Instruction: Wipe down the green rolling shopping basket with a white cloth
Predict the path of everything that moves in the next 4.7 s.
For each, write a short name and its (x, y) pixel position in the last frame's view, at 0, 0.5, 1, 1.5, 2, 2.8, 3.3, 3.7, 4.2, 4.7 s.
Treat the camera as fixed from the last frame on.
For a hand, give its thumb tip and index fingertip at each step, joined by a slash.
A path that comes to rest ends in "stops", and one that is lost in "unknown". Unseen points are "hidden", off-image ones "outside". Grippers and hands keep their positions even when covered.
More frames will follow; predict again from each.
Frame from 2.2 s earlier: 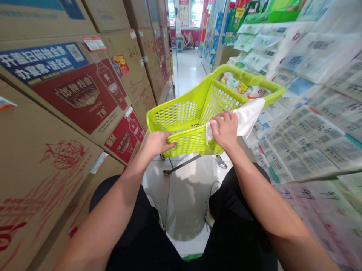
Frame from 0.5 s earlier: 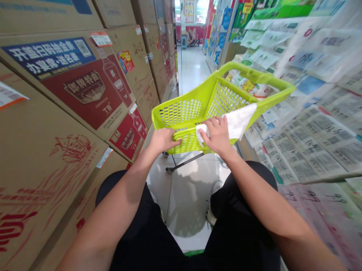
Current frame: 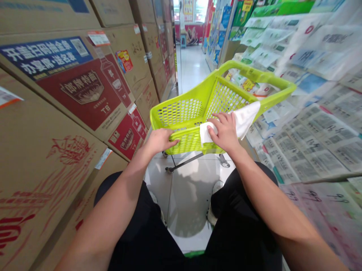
white cloth: (234, 123) (223, 127) (225, 128) (226, 125) (226, 125) (251, 113) (240, 118) (241, 119) (211, 132) (224, 123)
left hand: (178, 140)/(171, 138) (192, 140)/(192, 124) (193, 129)/(189, 129) (189, 133)/(183, 129) (178, 137)/(170, 134) (176, 139)/(168, 136) (178, 140)/(170, 137) (178, 139)/(170, 136) (185, 142)/(175, 140) (192, 157)/(184, 149)
right hand: (208, 127)/(206, 122) (250, 111)/(257, 110) (256, 109)/(254, 114) (224, 119)/(226, 109) (217, 118)/(218, 116) (236, 112)/(239, 106) (225, 117)/(228, 113) (227, 116)/(229, 112) (200, 130)/(201, 126) (217, 120)/(213, 123)

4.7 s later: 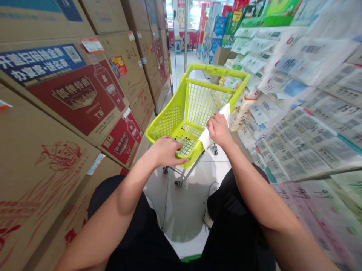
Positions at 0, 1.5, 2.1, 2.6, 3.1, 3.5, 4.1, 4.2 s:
lime green shopping cart: (195, 120) (190, 115) stops
white cloth: (216, 126) (211, 138) (211, 143) (208, 146) (199, 149) (193, 152) (190, 153) (189, 152)
left hand: (186, 160)/(178, 152) (179, 149)/(176, 144) (172, 134)/(183, 131) (180, 133)/(183, 130) (177, 132)/(175, 128) (173, 133)/(172, 128) stops
right hand: (209, 123)/(206, 126) (189, 151)/(194, 148) (181, 149)/(182, 145) (188, 150)/(192, 134) (190, 149)/(199, 147) (182, 149)/(191, 146) (182, 150)/(189, 148) (180, 149)/(187, 148)

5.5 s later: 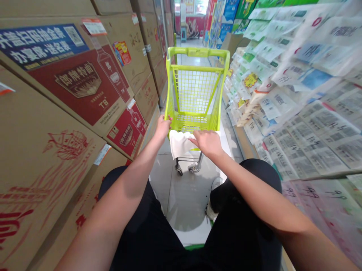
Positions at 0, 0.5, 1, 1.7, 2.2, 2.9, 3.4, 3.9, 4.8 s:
lime green shopping cart: (195, 103) (196, 104) (192, 105) (199, 104) (200, 105) (195, 104) (199, 104) (203, 106) (195, 106)
white cloth: (189, 143) (190, 144) (184, 145) (188, 142) (190, 147) (189, 141) (188, 143) (194, 149) (183, 143)
left hand: (171, 124)/(170, 118) (177, 129)/(175, 121) (163, 128)/(164, 120) (171, 126)/(173, 118) (175, 127)/(175, 121) (167, 123)/(168, 117) (175, 128)/(176, 122) (181, 131)/(181, 126) (159, 125)/(164, 118)
right hand: (189, 140)/(196, 138) (188, 142)/(194, 140) (185, 144)/(191, 143) (189, 142)/(194, 140) (190, 142)/(191, 143) (193, 141)/(193, 141) (190, 143)/(192, 141) (190, 147)/(192, 146) (190, 147)/(187, 145)

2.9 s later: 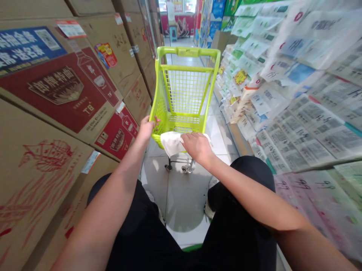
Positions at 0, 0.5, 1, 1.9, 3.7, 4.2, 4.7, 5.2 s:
lime green shopping cart: (184, 104) (188, 104) (192, 105) (183, 106) (167, 111) (165, 112) (173, 112) (178, 112)
white cloth: (180, 142) (179, 144) (185, 150) (173, 144) (220, 131) (216, 124) (225, 117) (231, 115)
left hand: (157, 125)/(157, 119) (165, 130)/(166, 123) (172, 133)/(172, 128) (148, 128)/(153, 120) unknown
right hand: (184, 142)/(184, 142) (181, 144)/(183, 142) (181, 148)/(183, 147) (181, 148)/(178, 147) (214, 129)/(214, 128) (220, 112)/(212, 114) (219, 108)/(212, 110) (217, 102)/(214, 113)

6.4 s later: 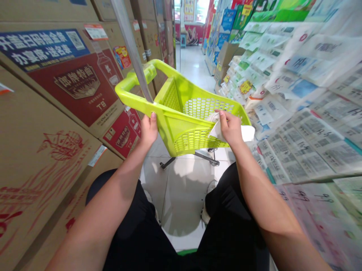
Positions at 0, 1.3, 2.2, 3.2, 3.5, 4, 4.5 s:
white cloth: (228, 129) (223, 132) (208, 128) (206, 128) stops
left hand: (154, 114)/(157, 114) (154, 114)/(159, 112) (159, 116)/(162, 117) (155, 115)/(159, 111) (156, 115)/(162, 112) (163, 116)/(166, 114) (176, 122)/(167, 119)
right hand: (220, 113)/(212, 113) (214, 126)/(217, 128) (203, 124)/(202, 120) (225, 141)/(229, 146) (232, 131)/(236, 138) (206, 128)/(206, 118) (204, 128)/(206, 117)

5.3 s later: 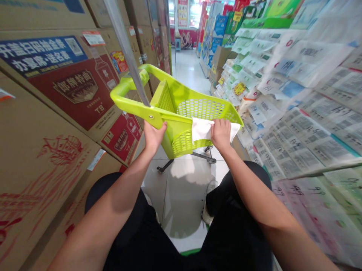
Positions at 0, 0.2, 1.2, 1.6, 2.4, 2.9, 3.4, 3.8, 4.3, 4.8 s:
lime green shopping cart: (179, 117) (183, 117) (185, 117) (183, 115) (185, 114) (188, 116) (188, 116) (184, 118) (187, 115) (181, 118)
white cloth: (213, 130) (198, 128) (200, 129) (198, 128) (189, 125) (222, 131) (189, 124) (221, 129) (187, 124) (215, 130)
left hand: (167, 122)/(156, 116) (176, 128)/(164, 120) (176, 129)/(163, 120) (174, 126)/(163, 118) (173, 125)/(164, 117) (173, 124)/(163, 118) (171, 126)/(163, 118) (169, 124)/(159, 117) (173, 124)/(165, 117) (165, 121)/(154, 112)
right hand: (212, 125)/(212, 123) (197, 124)/(198, 120) (196, 126)/(199, 119) (199, 125)/(201, 119) (185, 132)/(190, 114) (219, 125)/(223, 120) (186, 128)/(190, 114) (220, 122)/(222, 121) (182, 131)/(187, 113) (209, 128)/(218, 119)

